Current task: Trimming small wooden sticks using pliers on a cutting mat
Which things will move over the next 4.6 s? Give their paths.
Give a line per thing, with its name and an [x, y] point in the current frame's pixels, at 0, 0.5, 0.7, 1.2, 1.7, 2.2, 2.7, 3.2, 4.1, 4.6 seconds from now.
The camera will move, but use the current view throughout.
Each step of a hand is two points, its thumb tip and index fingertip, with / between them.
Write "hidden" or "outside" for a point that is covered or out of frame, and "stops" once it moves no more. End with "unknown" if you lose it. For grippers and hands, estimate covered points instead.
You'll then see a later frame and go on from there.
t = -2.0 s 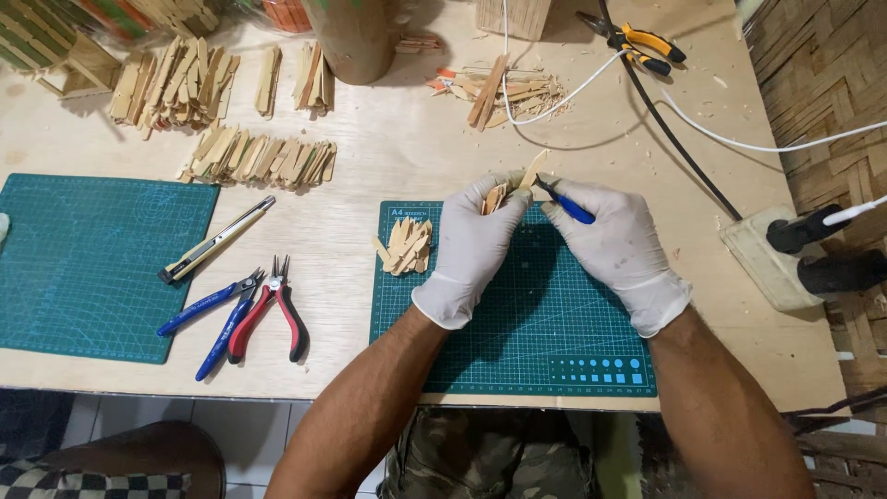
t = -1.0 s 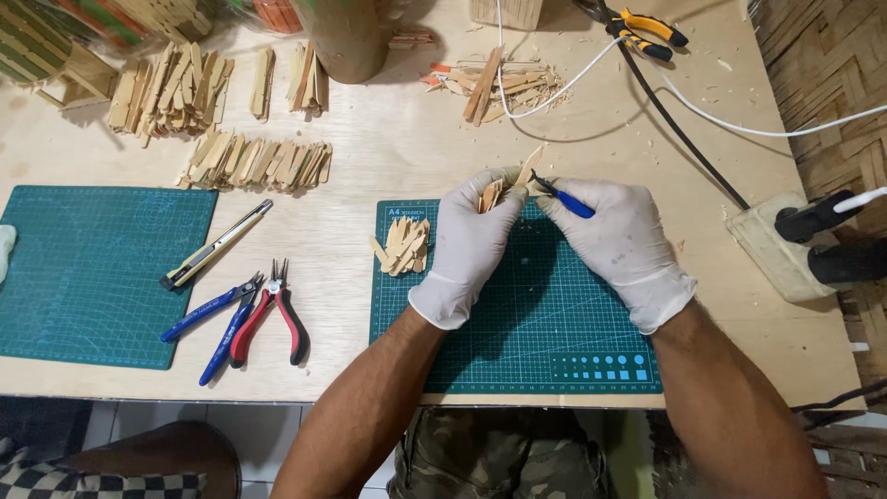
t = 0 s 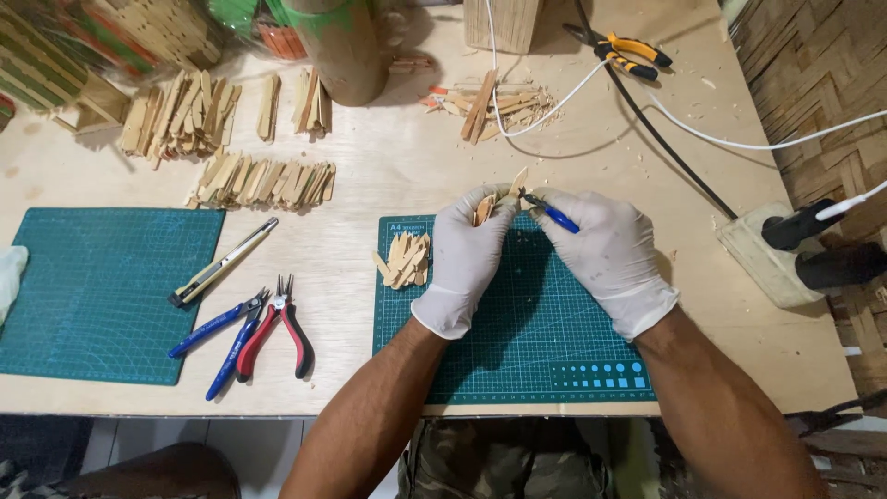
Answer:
left hand: [521, 202]/[518, 187] [521, 204]/[517, 187] [516, 201]/[513, 188] [521, 206]/[517, 190] [523, 204]/[517, 189] [504, 191]/[502, 176] [509, 196]/[510, 181] [511, 201]/[512, 185] [510, 211]/[511, 196] [510, 200]/[506, 183]
right hand: [536, 214]/[536, 198] [536, 213]/[542, 203] [506, 225]/[537, 228] [532, 217]/[561, 220] [536, 215]/[560, 217] [527, 209]/[531, 193] [522, 209]/[539, 214] [532, 223]/[550, 217] [543, 220]/[559, 214] [530, 213]/[535, 183]

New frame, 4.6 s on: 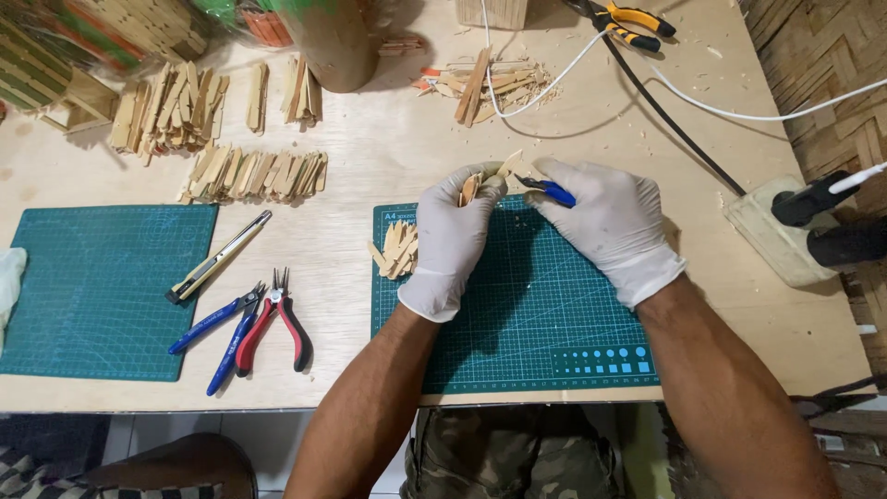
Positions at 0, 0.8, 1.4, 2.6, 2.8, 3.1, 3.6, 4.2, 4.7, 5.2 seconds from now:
blue-handled flush cutters: [550, 191] [607, 150] [588, 161] [548, 194] [546, 196] [548, 195] [546, 196] stops
small bunch of wooden sticks: [470, 189] [494, 201] [491, 199] [474, 191] stops
small flat wooden stick: [509, 165] [547, 174] [534, 169] [510, 155] stops
left hand: [508, 184]/[503, 166] [537, 189]/[540, 195] [542, 198]/[540, 197] [521, 181]/[510, 163] [522, 183]/[509, 164] stops
right hand: [528, 196]/[533, 165] [549, 161]/[561, 169] [530, 158]/[539, 158] [534, 201]/[531, 179] [531, 203]/[531, 182] [532, 200]/[533, 182] [532, 199]/[532, 185] [533, 201]/[532, 187] [528, 201]/[552, 197] [530, 198]/[550, 194]

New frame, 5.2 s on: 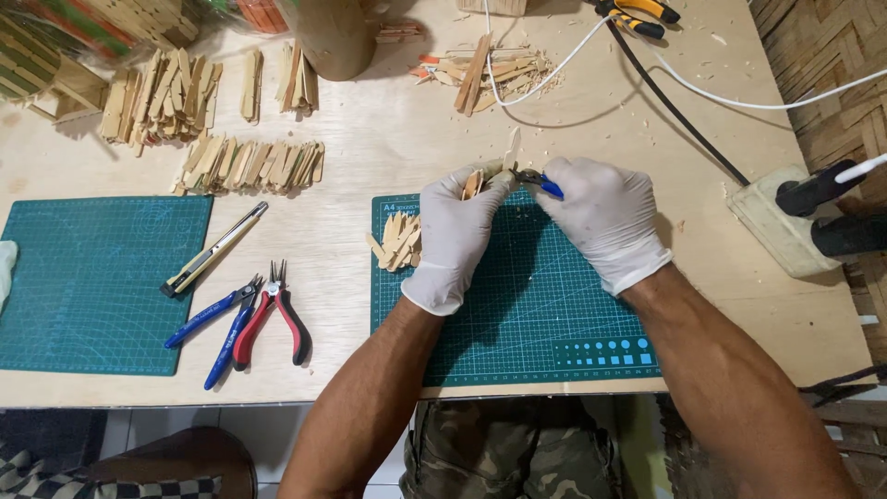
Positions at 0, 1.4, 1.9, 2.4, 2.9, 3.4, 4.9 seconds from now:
blue-handled flush cutters: [543, 183] [548, 181] [549, 181] [547, 182] [547, 183] [544, 181] [573, 151]
right hand: [532, 188]/[553, 183] [527, 183]/[541, 186] [527, 184]/[545, 188] [530, 184]/[550, 189] [532, 188]/[557, 185] [514, 196]/[542, 176] [520, 177]/[528, 159]

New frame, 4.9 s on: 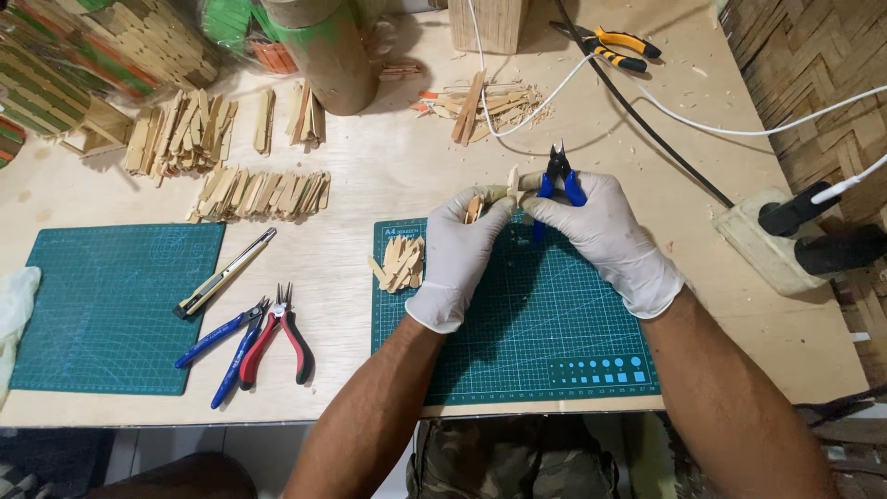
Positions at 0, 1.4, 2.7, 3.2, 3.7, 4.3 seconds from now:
blue-handled flush cutters: [559, 177] [574, 168] [597, 157] [531, 212] [557, 188] [562, 185]
small bunch of wooden sticks: [474, 209] [440, 192] [496, 186] [473, 199] stops
small flat wooden stick: [513, 184] [473, 167] hidden hidden hidden hidden
left hand: [521, 204]/[516, 189] [489, 182]/[478, 162] [498, 142]/[521, 135] [441, 171]/[479, 164] [443, 174]/[476, 170] [522, 184]/[523, 185]
right hand: [510, 202]/[517, 185] [536, 177]/[541, 179] [556, 168]/[558, 166] [496, 243]/[498, 219] [508, 208]/[517, 196] [508, 209]/[521, 196]

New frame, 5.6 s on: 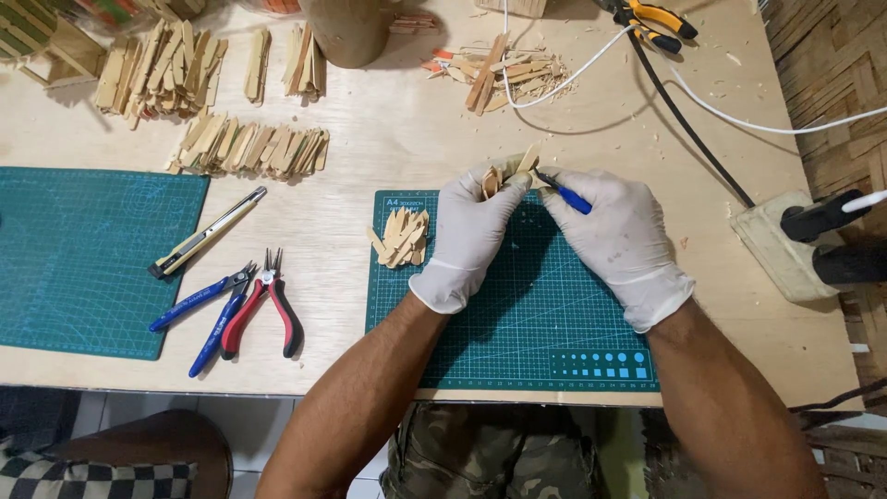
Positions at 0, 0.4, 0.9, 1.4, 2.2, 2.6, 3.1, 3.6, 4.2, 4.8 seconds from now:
blue-handled flush cutters: [567, 195] [563, 196] [559, 196] [562, 189] [561, 191] [557, 195] [556, 194] [551, 193] [548, 192] [555, 188]
left hand: [537, 177]/[531, 157] [537, 178]/[531, 158] [535, 179]/[532, 160] [533, 175]/[540, 151] [532, 178]/[518, 144] [531, 178]/[526, 155] [527, 180]/[526, 159] [532, 181]/[529, 160] [529, 177]/[528, 159] [518, 172]/[517, 150]
right hand: [543, 191]/[543, 172] [541, 195]/[545, 177] [542, 195]/[545, 180] [551, 196]/[558, 189] [543, 195]/[550, 193] [542, 193]/[551, 193] [541, 195]/[552, 195] [538, 195]/[555, 196] [531, 194]/[549, 190] [536, 189]/[538, 170]

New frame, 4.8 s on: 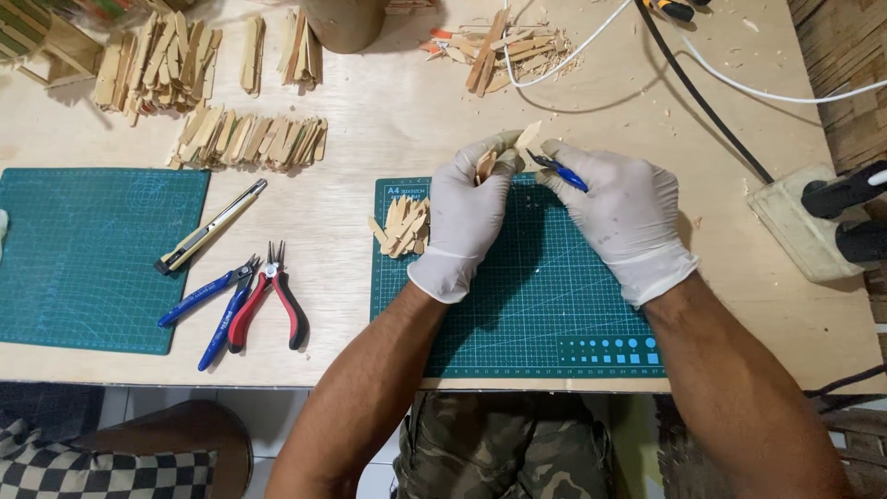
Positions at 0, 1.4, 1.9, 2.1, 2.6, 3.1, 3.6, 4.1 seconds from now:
blue-handled flush cutters: [561, 171] [562, 177] [560, 179] [559, 180] [561, 178] [609, 134] [614, 134] [609, 142]
small bunch of wooden sticks: [485, 165] [492, 170] [490, 170] [489, 169] [486, 164] [509, 174] [504, 178] [485, 169]
small flat wooden stick: [527, 137] [534, 152] [534, 158] [531, 159] [527, 146] [537, 160] [557, 167] [532, 141]
left hand: [522, 155]/[520, 131] [519, 155]/[520, 134] [521, 167]/[525, 147] [522, 169]/[527, 151] [520, 161]/[523, 134] [541, 181]/[538, 161] [565, 181]/[561, 161] [547, 166]/[539, 148]
right hand: [541, 171]/[543, 152] [548, 181]/[557, 183] [544, 184]/[570, 185] [543, 182]/[572, 185] [539, 191]/[556, 173] [553, 147]/[565, 140] [555, 147]/[566, 140] [566, 137]/[571, 158]

